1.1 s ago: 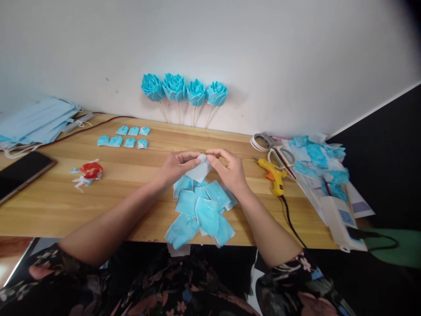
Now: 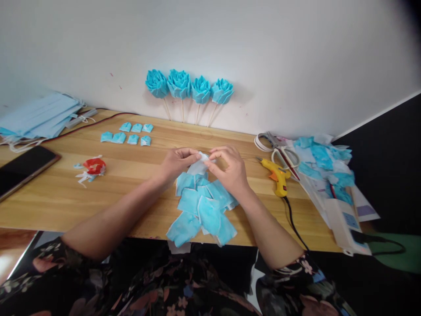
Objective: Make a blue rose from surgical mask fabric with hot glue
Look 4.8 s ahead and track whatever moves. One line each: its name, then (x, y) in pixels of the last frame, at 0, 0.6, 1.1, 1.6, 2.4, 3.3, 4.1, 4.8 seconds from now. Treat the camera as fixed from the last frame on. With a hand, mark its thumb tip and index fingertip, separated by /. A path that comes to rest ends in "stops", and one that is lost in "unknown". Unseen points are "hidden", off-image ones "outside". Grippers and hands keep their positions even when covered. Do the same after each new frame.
blue and white mask fabric square: (199, 165) (198, 164) (201, 170) (203, 169) (205, 163) (196, 149) (202, 151) (198, 145)
left hand: (204, 155)/(201, 159) (203, 153)/(200, 158) (206, 157)/(203, 161) (207, 154)/(206, 156) (205, 162)/(203, 166) (196, 146)/(197, 146) (199, 150)/(198, 150) (196, 146)/(195, 145)
right hand: (207, 160)/(209, 162) (206, 161)/(207, 164) (208, 160)/(208, 160) (209, 160)/(207, 149) (211, 156)/(213, 140) (217, 155)/(222, 133) (216, 154)/(218, 136) (203, 164)/(195, 162)

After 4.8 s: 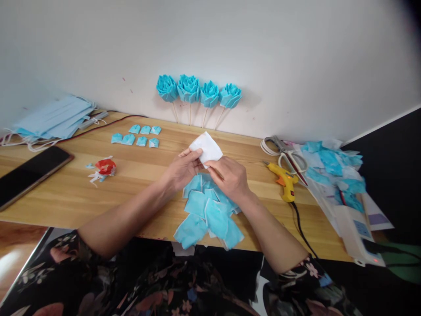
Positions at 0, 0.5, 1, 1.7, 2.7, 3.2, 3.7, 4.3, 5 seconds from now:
blue and white mask fabric square: (207, 148) (209, 151) (204, 156) (202, 156) (207, 155) (208, 157) (216, 153) (208, 152) (208, 155)
left hand: (204, 149)/(203, 148) (197, 142)/(200, 147) (203, 152)/(201, 139) (201, 152)/(199, 140) (211, 160)/(204, 135) (208, 163)/(205, 133) (210, 155)/(202, 135) (207, 153)/(203, 161) (207, 156)/(203, 165)
right hand: (211, 167)/(203, 165) (214, 166)/(209, 169) (214, 167)/(209, 170) (213, 166)/(211, 169) (218, 159)/(221, 148) (218, 159)/(219, 143) (218, 159)/(222, 140) (224, 158)/(227, 136) (215, 165)/(210, 167)

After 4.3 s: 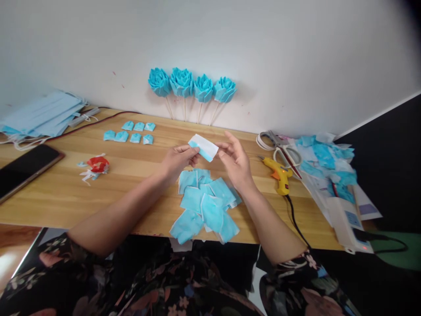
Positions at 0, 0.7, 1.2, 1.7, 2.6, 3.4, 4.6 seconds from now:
blue and white mask fabric square: (203, 147) (203, 150) (203, 148) (203, 149) (206, 147) (205, 147) (209, 157)
left hand: (202, 148)/(198, 156) (202, 151)/(198, 161) (203, 153)/(200, 161) (203, 152)/(202, 160) (208, 154)/(206, 161) (206, 154)/(201, 162) (208, 158)/(206, 163)
right hand: (219, 153)/(222, 131) (210, 160)/(205, 163) (210, 159)/(210, 159) (210, 158)/(210, 158) (213, 154)/(211, 149) (215, 152)/(210, 148) (214, 153)/(212, 145)

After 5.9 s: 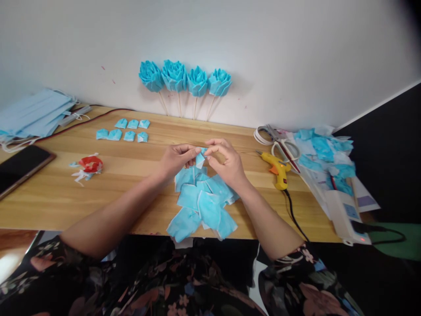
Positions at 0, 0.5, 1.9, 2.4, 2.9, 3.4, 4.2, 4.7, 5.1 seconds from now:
left hand: (203, 150)/(196, 161) (200, 148)/(194, 157) (198, 148)/(193, 157) (200, 148)/(195, 158) (195, 141)/(197, 152) (207, 155)/(200, 158) (209, 159)/(198, 160) (202, 152)/(196, 155) (205, 153)/(199, 157)
right hand: (209, 156)/(205, 157) (207, 149)/(203, 145) (201, 156)/(199, 160) (200, 156)/(199, 159) (204, 157)/(205, 160) (203, 158)/(204, 160) (206, 155)/(204, 140) (206, 153)/(202, 153) (204, 156)/(210, 161)

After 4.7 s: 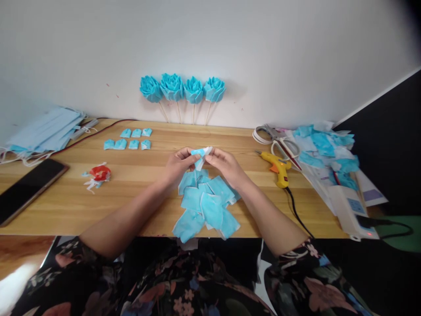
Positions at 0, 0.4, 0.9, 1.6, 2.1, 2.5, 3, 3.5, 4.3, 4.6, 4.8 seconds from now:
blue and white mask fabric square: (201, 156) (204, 157) (204, 158) (203, 157) (206, 158) (204, 156) (197, 146) (195, 143) (195, 143) (197, 146) (199, 147)
yellow hot glue gun: (278, 165) (278, 165) (278, 165) (278, 165) (278, 165) (278, 165) (278, 167) (267, 157) (247, 140) (237, 149) (234, 151)
left hand: (202, 156)/(196, 160) (204, 157)/(199, 161) (205, 157)/(201, 160) (206, 158)/(197, 163) (203, 156)/(200, 159) (201, 154)/(196, 161) (195, 149)/(189, 154) (193, 146)/(186, 154) (191, 143)/(185, 155) (193, 146)/(186, 157) (194, 147)/(187, 158)
right hand: (205, 157)/(202, 157) (203, 160)/(209, 164) (204, 160)/(210, 164) (203, 159)/(207, 164) (205, 159)/(210, 163) (209, 153)/(209, 159) (289, 164)/(286, 167) (271, 168)/(272, 162) (248, 144)/(236, 147) (241, 154)/(227, 161) (236, 156)/(226, 165)

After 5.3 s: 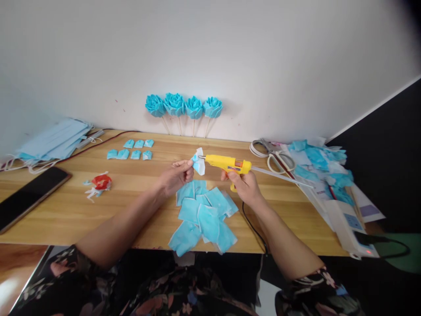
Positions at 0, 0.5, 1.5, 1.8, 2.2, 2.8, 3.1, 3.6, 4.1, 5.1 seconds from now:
blue and white mask fabric square: (198, 162) (199, 164) (192, 155) (193, 155) (193, 156) (193, 156) (188, 153) (192, 156) (197, 163) (197, 166)
yellow hot glue gun: (228, 165) (230, 165) (226, 167) (226, 166) (225, 168) (223, 169) (222, 172) (230, 163) (230, 163) (228, 165)
left hand: (196, 160)/(188, 171) (196, 162)/(188, 173) (190, 154)/(182, 166) (190, 155)/(182, 166) (191, 156)/(182, 168) (190, 155)/(182, 166) (186, 151)/(178, 162) (190, 155)/(181, 165) (195, 160)/(186, 170) (195, 161)/(188, 170)
right hand: (228, 170)/(223, 180) (229, 170)/(226, 182) (227, 171)/(220, 180) (226, 172)/(221, 182) (224, 174)/(222, 185) (221, 176)/(223, 187) (221, 179)/(214, 181) (233, 168)/(221, 172) (232, 168)/(222, 176) (229, 169)/(224, 183)

